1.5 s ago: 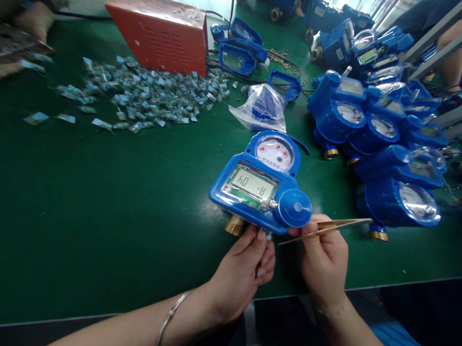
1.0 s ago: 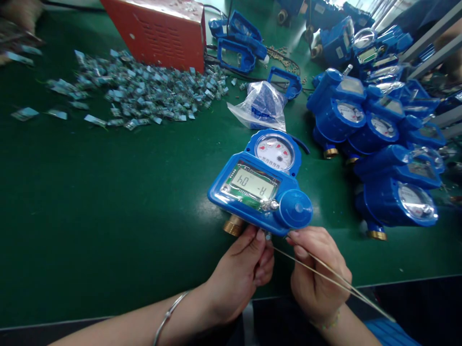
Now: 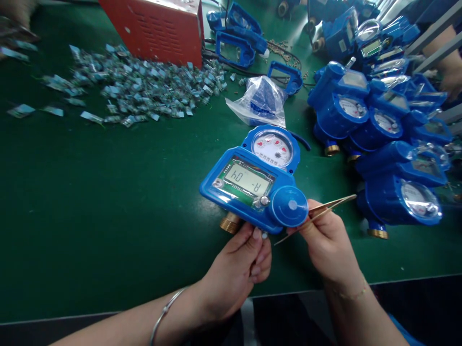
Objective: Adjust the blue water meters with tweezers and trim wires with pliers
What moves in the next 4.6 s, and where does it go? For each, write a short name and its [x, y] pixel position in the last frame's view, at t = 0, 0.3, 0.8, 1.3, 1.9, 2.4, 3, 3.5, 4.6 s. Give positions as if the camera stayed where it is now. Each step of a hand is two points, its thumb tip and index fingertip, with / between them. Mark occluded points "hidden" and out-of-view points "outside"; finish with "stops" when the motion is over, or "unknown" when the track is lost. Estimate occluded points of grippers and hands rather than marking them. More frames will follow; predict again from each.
blue water meter: [256, 183] [256, 182] [260, 183] [243, 183] [243, 183] [243, 183] [243, 183] [243, 183] [218, 177]
metal tweezers: [318, 214] [308, 211] [314, 212] [327, 208] [326, 214] [314, 210] [309, 207] [306, 205] hidden
left hand: [264, 230]/[263, 240] [263, 230]/[267, 239] [265, 234]/[268, 240] [254, 260]/[252, 246] [259, 270]/[259, 277] [205, 89]/[198, 76] [265, 67]/[261, 82] [278, 71]/[286, 62] [197, 227]/[199, 172]
right hand: [296, 218]/[292, 231] [291, 215]/[288, 230] [301, 208]/[299, 217] [320, 199]/[318, 211] [315, 209]/[315, 214] [308, 206]/[301, 209] unknown

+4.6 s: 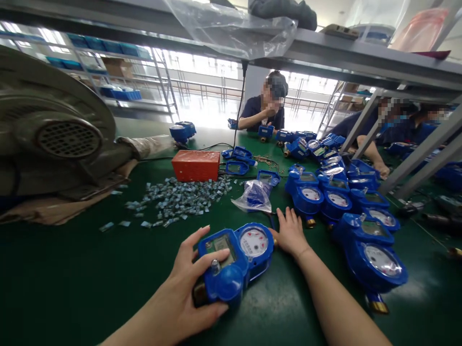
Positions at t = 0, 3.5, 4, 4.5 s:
blue water meter: [235, 259] [251, 263] stops
left hand: [222, 303]/[225, 257] [226, 319]/[221, 307] stops

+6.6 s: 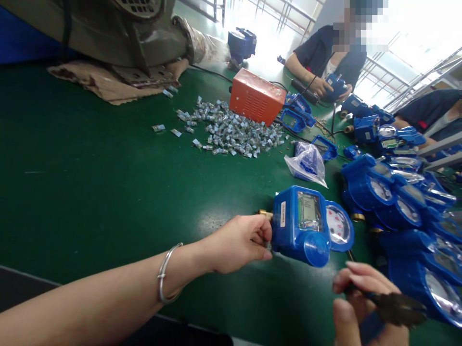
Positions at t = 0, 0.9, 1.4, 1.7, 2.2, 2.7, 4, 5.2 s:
blue water meter: [309, 227] [309, 227] [311, 218] [296, 223] [299, 209] [306, 219] [309, 213] [313, 213]
blue-handled cutting pliers: hidden [342, 242] [384, 252] [357, 239] [374, 196] [387, 222] [307, 293] [313, 287]
left hand: [272, 262]/[269, 244] [224, 156]/[228, 155] [315, 206]/[304, 181] [307, 204]/[297, 199] [317, 233]/[287, 208] [336, 265]/[300, 227] [304, 259]/[294, 232] [306, 257]/[302, 236]

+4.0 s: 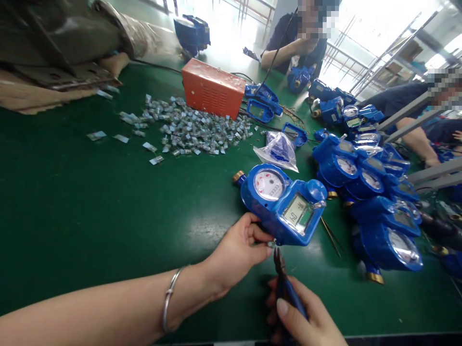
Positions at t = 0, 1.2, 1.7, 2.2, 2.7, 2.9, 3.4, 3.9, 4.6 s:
blue water meter: [283, 204] [287, 203] [287, 205] [288, 205] [287, 204] [285, 203] [284, 202] [277, 201] [272, 239]
blue-handled cutting pliers: [285, 284] [292, 275] [289, 272] [289, 271] [346, 267] [342, 220] [331, 215] [328, 213] [330, 212]
left hand: [277, 251]/[267, 226] [279, 249]/[275, 228] [275, 252]/[274, 233] [274, 251]/[274, 232] [275, 249]/[273, 230] [275, 249]/[272, 231] [264, 255]/[269, 245] [196, 148]/[191, 135] [257, 273]/[255, 204]
right hand: [280, 300]/[270, 285] [285, 289]/[279, 279] [283, 283]/[278, 274] [278, 281]/[281, 291] [319, 265]/[320, 258] [327, 227]/[327, 217] [317, 221]/[318, 211] [315, 219]/[313, 209] [324, 220]/[312, 210]

